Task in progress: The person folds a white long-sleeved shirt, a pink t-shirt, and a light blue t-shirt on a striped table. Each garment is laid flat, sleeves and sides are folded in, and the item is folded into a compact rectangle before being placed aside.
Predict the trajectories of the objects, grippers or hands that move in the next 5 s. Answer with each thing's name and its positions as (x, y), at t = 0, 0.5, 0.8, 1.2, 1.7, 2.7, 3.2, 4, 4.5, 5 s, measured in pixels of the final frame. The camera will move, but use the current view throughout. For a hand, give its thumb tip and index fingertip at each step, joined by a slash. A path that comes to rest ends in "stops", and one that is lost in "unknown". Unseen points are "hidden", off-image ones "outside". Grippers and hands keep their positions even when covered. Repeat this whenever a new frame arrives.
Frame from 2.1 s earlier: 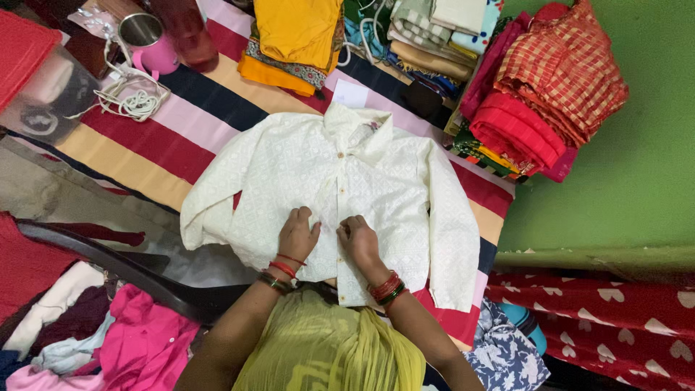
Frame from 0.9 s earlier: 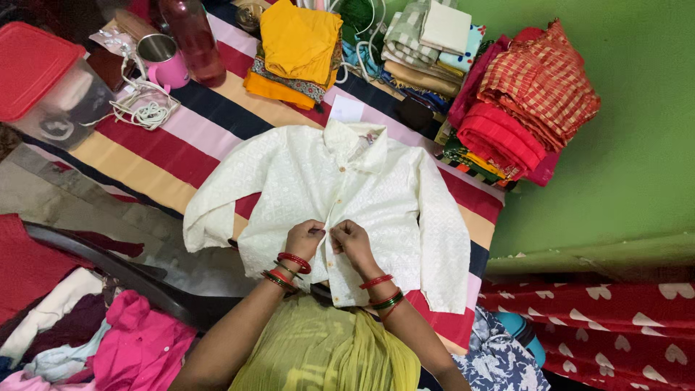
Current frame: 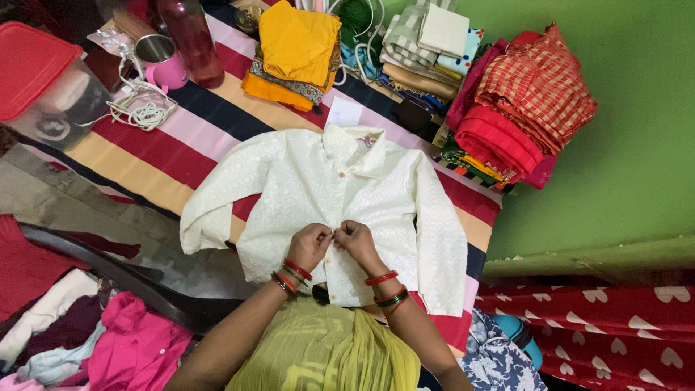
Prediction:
white long-sleeved shirt: (337, 210) (335, 211) (339, 204) (341, 203) (340, 199) (323, 216) (334, 213) (338, 201) (345, 199) (346, 214)
left hand: (328, 237)/(326, 234) (327, 188)/(319, 184) (349, 134)/(347, 118) (349, 128)/(337, 129) (306, 122)/(307, 114) (237, 169)/(223, 166) (315, 144)/(303, 149) (362, 117)/(368, 115) (373, 124)/(371, 125) (315, 147)/(312, 139)
right hand: (336, 231)/(337, 237) (370, 184)/(372, 183) (385, 132)/(390, 123) (368, 127)/(370, 124) (403, 124)/(403, 125) (417, 203)/(423, 204) (440, 225)/(464, 222) (578, 281)/(602, 286) (417, 159)/(421, 156) (428, 181)/(433, 182)

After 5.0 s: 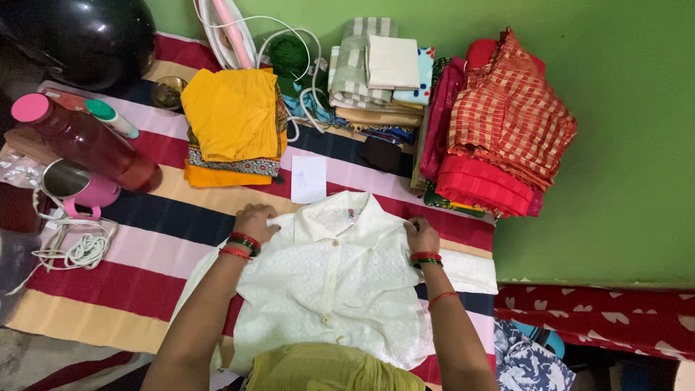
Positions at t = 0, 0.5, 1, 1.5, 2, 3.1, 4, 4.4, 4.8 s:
white long-sleeved shirt: (329, 285) (323, 284) (325, 328) outside outside (310, 281) (305, 296) stops
left hand: (276, 226)/(271, 218) (284, 284)/(284, 270) (200, 269)/(181, 265) outside outside (319, 353)/(303, 341) (294, 382)/(292, 375) (298, 376)/(298, 370) (302, 376)/(301, 374)
right hand: (407, 224)/(411, 222) (424, 242)/(425, 239) (506, 242)/(515, 242) outside outside (327, 336)/(331, 334) outside outside outside

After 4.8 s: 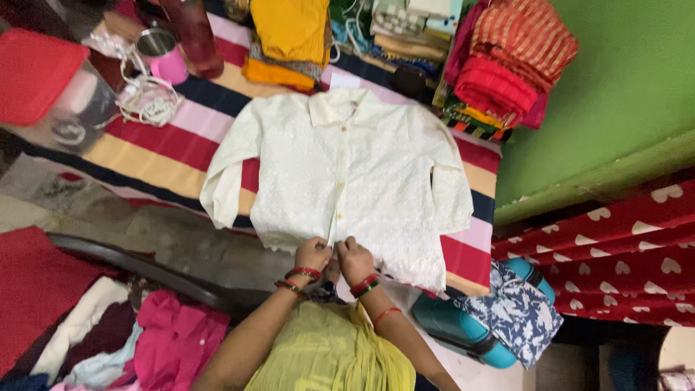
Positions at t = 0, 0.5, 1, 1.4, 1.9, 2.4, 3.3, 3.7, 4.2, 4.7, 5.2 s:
left hand: (330, 247)/(328, 247) (337, 239)/(335, 236) (339, 236)/(337, 232) (339, 231)/(343, 234) unknown
right hand: (341, 253)/(340, 247) (342, 240)/(346, 240) (345, 238)/(349, 238) (346, 237)/(350, 235) (337, 219)/(341, 215) (340, 230)/(345, 228) (413, 259)/(432, 246) (410, 266)/(418, 255) (350, 267)/(343, 255) (349, 264)/(346, 260) (340, 270)/(341, 263)

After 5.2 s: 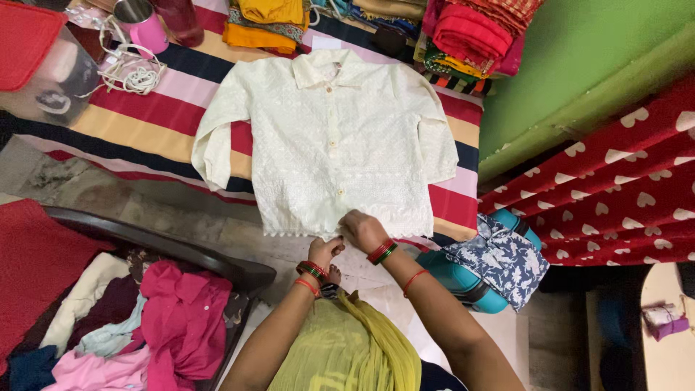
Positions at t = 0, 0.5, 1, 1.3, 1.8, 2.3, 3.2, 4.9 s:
white long-sleeved shirt: (335, 143) (335, 148) (335, 149) (333, 150) (324, 156) (295, 140) (281, 161) hidden
left hand: (340, 238)/(340, 247) (340, 242)/(338, 251) (339, 243)/(338, 251) (337, 240)/(339, 246) (308, 231)/(298, 233) (209, 203)/(201, 179) (179, 247)/(172, 244) unknown
right hand: (343, 230)/(343, 223) (340, 241)/(339, 236) (341, 241)/(337, 234) (345, 244)/(338, 236) (364, 222)/(368, 215) (390, 117)/(394, 110) (304, 117)/(301, 93) outside

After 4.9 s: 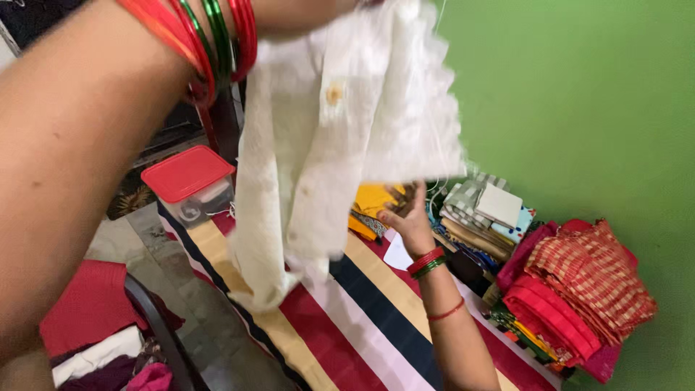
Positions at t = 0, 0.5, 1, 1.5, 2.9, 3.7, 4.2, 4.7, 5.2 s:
white long-sleeved shirt: hidden (321, 201) (336, 103) (377, 288) (384, 285) (383, 288) (391, 285) (374, 282) (380, 274)
right hand: (383, 210)/(407, 172) (418, 110)/(418, 103) (486, 46)/(485, 51) (501, 323)/(497, 307) (369, 232)/(364, 227) (365, 225)/(362, 222) (370, 231)/(362, 234) (372, 210)/(375, 204) (433, 200)/(441, 202)

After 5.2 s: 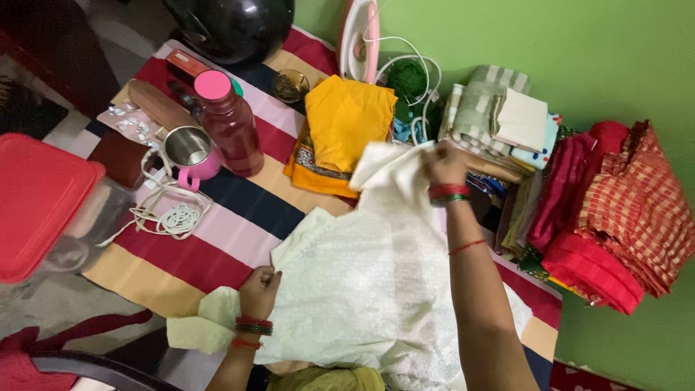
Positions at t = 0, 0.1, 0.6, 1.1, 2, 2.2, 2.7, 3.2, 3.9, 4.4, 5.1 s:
white long-sleeved shirt: (375, 282) (377, 279) (379, 304) (378, 316) (362, 316) (375, 365) (369, 346) (358, 321) (369, 309) (357, 308) (370, 320)
left hand: (280, 273)/(274, 270) (279, 271)/(272, 268) (289, 283)/(274, 271) (338, 376)/(330, 365) outside outside/(291, 381) (190, 364)/(201, 354) (226, 322)/(213, 309) (277, 305)/(273, 296) (424, 350)/(418, 352) (437, 360)/(433, 364)
right hand: (420, 156)/(431, 154) (441, 148)/(451, 146) (406, 238)/(421, 221) (504, 353)/(510, 348) outside outside outside outside/(383, 383) outside outside outside

